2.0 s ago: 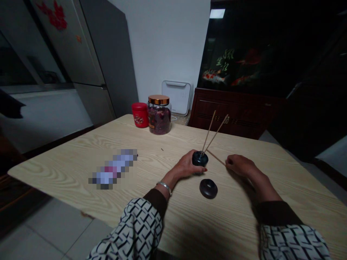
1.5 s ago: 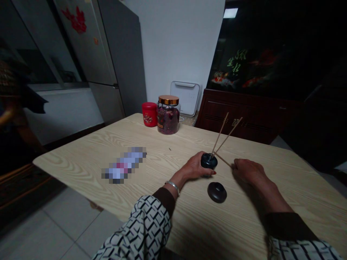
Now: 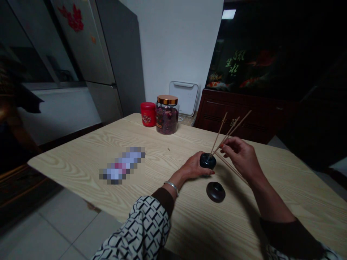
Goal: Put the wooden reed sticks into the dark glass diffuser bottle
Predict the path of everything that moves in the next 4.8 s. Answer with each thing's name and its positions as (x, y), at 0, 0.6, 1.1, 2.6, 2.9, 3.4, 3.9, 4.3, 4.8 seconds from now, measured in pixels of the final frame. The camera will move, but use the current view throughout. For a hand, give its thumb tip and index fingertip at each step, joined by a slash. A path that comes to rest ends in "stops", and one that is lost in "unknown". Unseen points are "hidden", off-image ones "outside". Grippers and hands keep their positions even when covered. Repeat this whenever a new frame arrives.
wooden reed stick: hidden hidden (236, 171) (227, 131) stops
wooden reed stick: hidden hidden hidden hidden hidden hidden (236, 174) (262, 130) (254, 125)
right hand: (221, 145)/(222, 146) (237, 171)/(238, 171) (237, 170)/(235, 169) (224, 153)/(224, 153) (238, 170)/(241, 169) unknown

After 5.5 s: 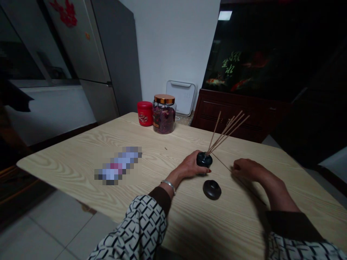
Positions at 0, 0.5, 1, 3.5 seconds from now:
dark glass diffuser bottle: (204, 161) (204, 161) (204, 161) (206, 147)
wooden reed stick: (234, 173) (233, 174) (249, 127) hidden
left hand: (211, 172)/(206, 157) (211, 172)/(206, 157) (211, 172)/(206, 157) (200, 161)/(199, 153)
right hand: (235, 170)/(236, 171) (233, 173)/(235, 174) (238, 138)/(240, 134) unknown

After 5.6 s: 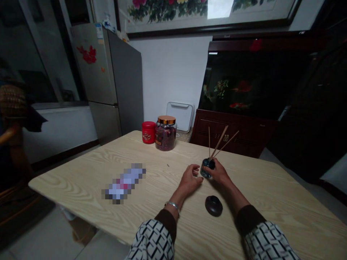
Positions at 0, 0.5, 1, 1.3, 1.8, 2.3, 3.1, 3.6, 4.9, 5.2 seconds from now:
dark glass diffuser bottle: hidden (205, 172) (208, 173) (208, 173) (208, 174) (207, 175) (208, 176) (206, 175) (207, 177) (207, 181)
round dark bottle cap: (214, 206) (214, 206) (214, 206) (214, 206) (224, 163) (212, 164) (211, 164) (210, 165) (211, 167) (211, 170)
bunch of wooden reed sticks: (219, 143) (213, 143) (240, 186) (249, 203) stops
left hand: (203, 179)/(200, 167) (211, 181)/(206, 163) (212, 181)/(207, 165) (212, 181)/(207, 166) (212, 182)/(207, 167) (212, 183)/(207, 166) (211, 183)/(209, 168) (211, 183)/(208, 167) (210, 185)/(207, 168) (211, 189)/(209, 171)

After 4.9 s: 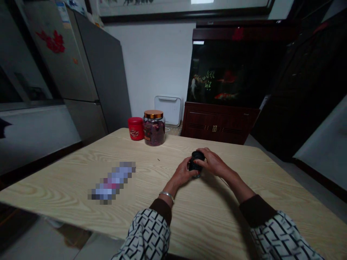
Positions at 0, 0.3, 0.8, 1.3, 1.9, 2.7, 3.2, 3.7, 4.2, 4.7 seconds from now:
dark glass diffuser bottle: (195, 166) (195, 170) (197, 180) (203, 187) (203, 187) (199, 182) (196, 179) stops
round dark bottle cap: (198, 157) (198, 160) (200, 168) (204, 171) (204, 171) (199, 167) stops
left hand: (198, 173)/(195, 158) (199, 177)/(197, 161) (198, 189)/(195, 170) (196, 146)/(185, 160) (174, 110)/(179, 138) (200, 181)/(196, 166) (202, 182)/(200, 171) stops
right hand: (196, 160)/(195, 152) (196, 164)/(195, 155) (197, 174)/(198, 159) (231, 143)/(233, 162) (279, 108)/(258, 142) (195, 166)/(201, 161) (194, 168)/(199, 164) (196, 171)/(197, 162) (201, 174)/(193, 160) (198, 176)/(193, 158)

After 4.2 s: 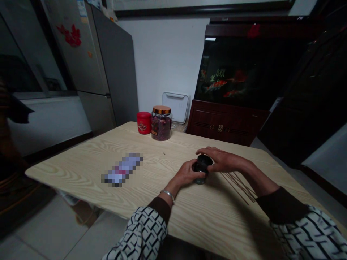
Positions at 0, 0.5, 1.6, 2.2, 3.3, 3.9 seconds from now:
round dark bottle cap: (204, 160) (204, 160) (213, 178) (204, 190) stops
wooden reed stick: hidden hidden hidden hidden (227, 134) (214, 140)
right hand: (205, 169)/(198, 155) (202, 170)/(198, 153) (211, 182)/(217, 172) (224, 179)/(224, 178) (216, 144)/(218, 145) (208, 156)/(208, 158)

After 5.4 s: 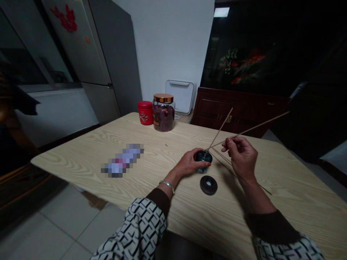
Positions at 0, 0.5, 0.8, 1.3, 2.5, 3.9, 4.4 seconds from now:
wooden reed stick: (249, 130) (225, 133) (221, 134) stops
wooden reed stick: hidden hidden hidden (245, 170) (237, 124) (220, 132) (220, 132)
right hand: (228, 139)/(229, 142) (212, 148)/(213, 150) (228, 146)/(227, 148) (244, 169)/(246, 171) (225, 133)/(228, 135) (241, 169)/(241, 171) unknown

